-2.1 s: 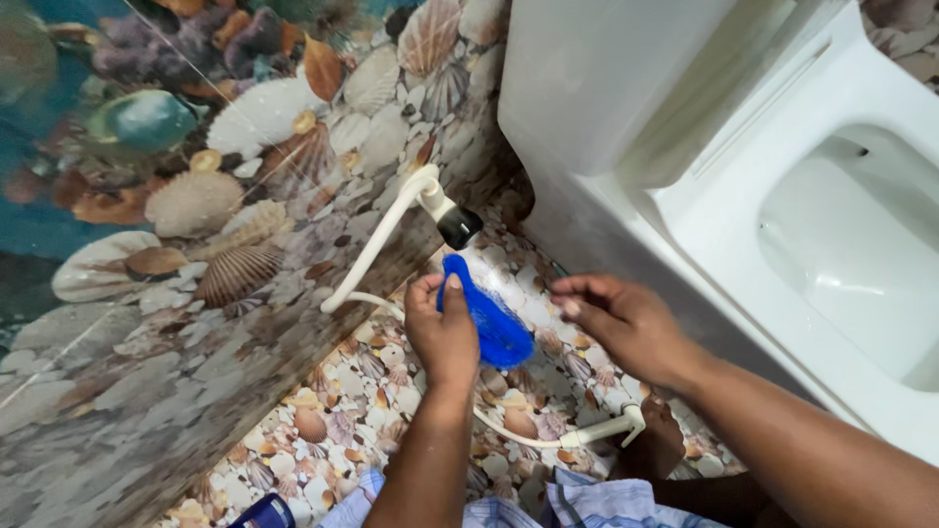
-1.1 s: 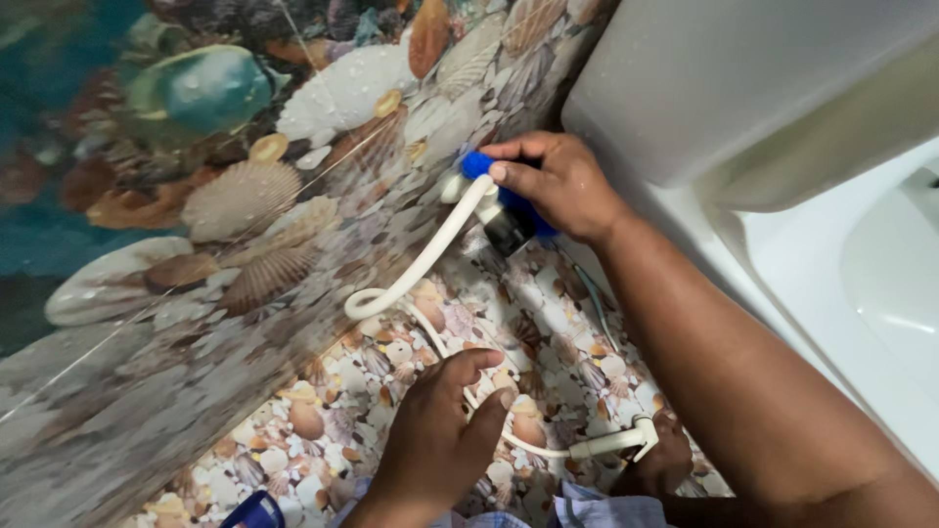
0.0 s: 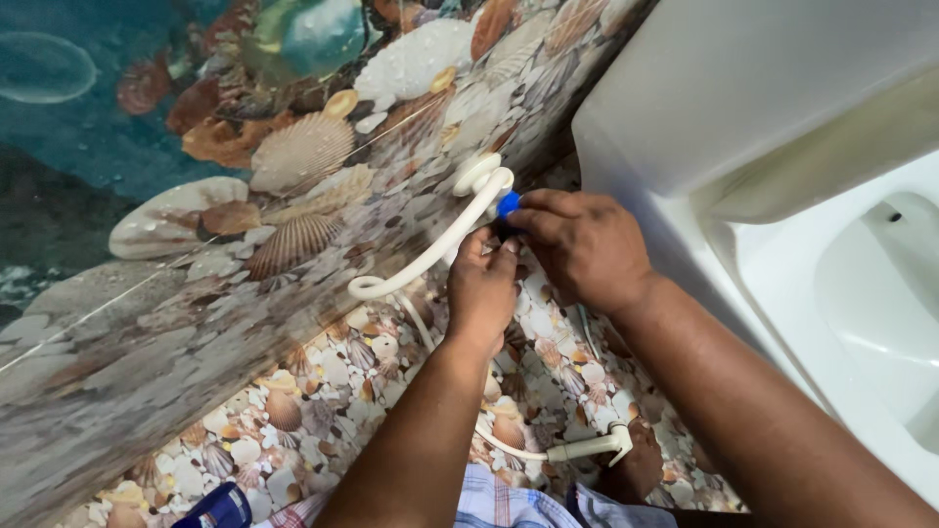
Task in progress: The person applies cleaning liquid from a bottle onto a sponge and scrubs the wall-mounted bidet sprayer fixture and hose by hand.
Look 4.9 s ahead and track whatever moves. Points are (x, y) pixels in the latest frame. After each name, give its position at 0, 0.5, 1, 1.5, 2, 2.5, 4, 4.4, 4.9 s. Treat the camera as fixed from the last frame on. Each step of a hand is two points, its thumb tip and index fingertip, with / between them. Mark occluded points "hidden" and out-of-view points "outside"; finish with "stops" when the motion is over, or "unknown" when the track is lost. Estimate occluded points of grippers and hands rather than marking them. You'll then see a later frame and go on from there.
blue scrub sponge: (509, 205) (509, 225) (517, 239) (523, 207) (513, 223) (505, 234) (526, 222) (564, 240) (539, 293)
left hand: (514, 243)/(501, 226) (515, 249)/(504, 229) (516, 257)/(500, 225) (519, 247)/(501, 238) (515, 246)/(495, 231) (516, 247)/(495, 233) (509, 264)/(497, 230) stops
right hand: (526, 239)/(516, 208) (535, 232)/(518, 207) (520, 255)/(516, 233) (527, 213)/(530, 197) (518, 238)/(517, 217) (504, 246)/(511, 226) (527, 243)/(532, 223) (548, 252)/(561, 240) (545, 248)/(551, 246)

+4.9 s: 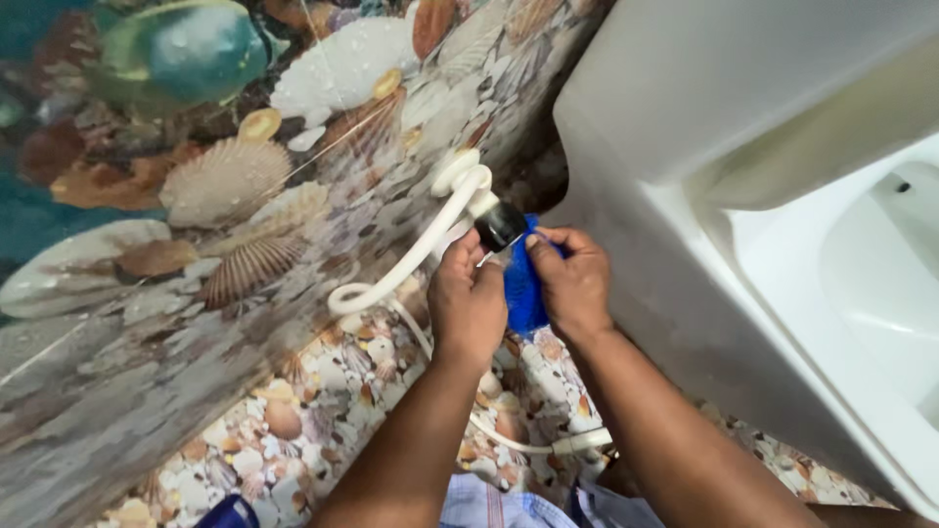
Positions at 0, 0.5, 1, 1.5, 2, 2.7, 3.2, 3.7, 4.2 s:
blue scrub sponge: (525, 282) (526, 269) (517, 267) (518, 280) (517, 288) (513, 299) (517, 275) (514, 288) (513, 201)
left hand: (492, 252)/(479, 222) (489, 262)/(478, 217) (499, 268)/(499, 220) (489, 268)/(502, 226) (486, 270)/(502, 228) (487, 274)/(502, 232) (489, 278)/(498, 226) (486, 274)/(498, 227) (488, 283)/(484, 234)
right hand: (530, 235)/(536, 232) (535, 237)/(537, 221) (528, 230)/(525, 235) (524, 242)/(523, 254) (521, 247)/(525, 255) (514, 265)/(515, 264) (531, 229)/(532, 236) (521, 242)/(521, 245) (506, 209)/(519, 195)

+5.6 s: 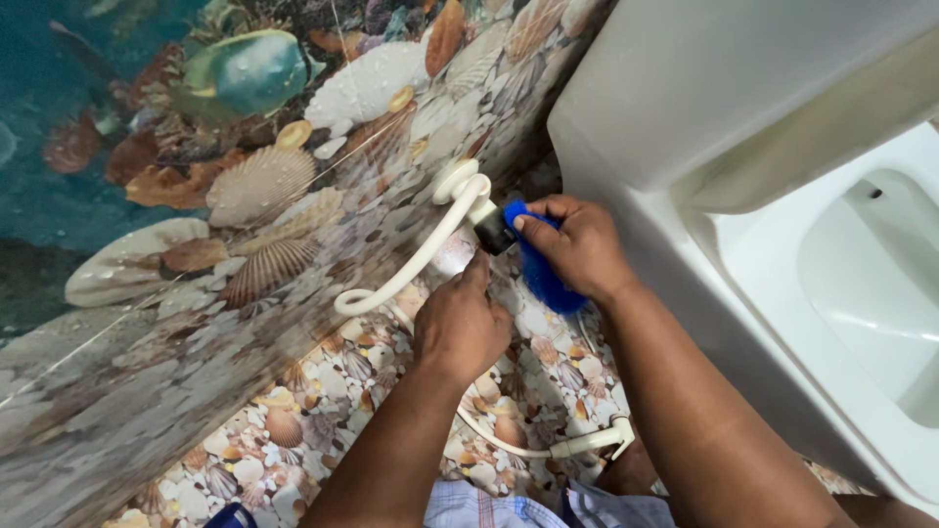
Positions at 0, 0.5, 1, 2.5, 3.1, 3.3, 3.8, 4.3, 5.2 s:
blue scrub sponge: (543, 267) (526, 245) (503, 238) (490, 216) (551, 253) (508, 230) (498, 215) (563, 307) (541, 272)
right hand: (522, 224)/(525, 221) (506, 209)/(516, 203) (505, 237)/(514, 226) (499, 214)/(501, 206) (545, 238)/(553, 222) (505, 229)/(511, 211) (495, 223)/(500, 208) (548, 265)/(545, 263) (522, 237)/(526, 224)

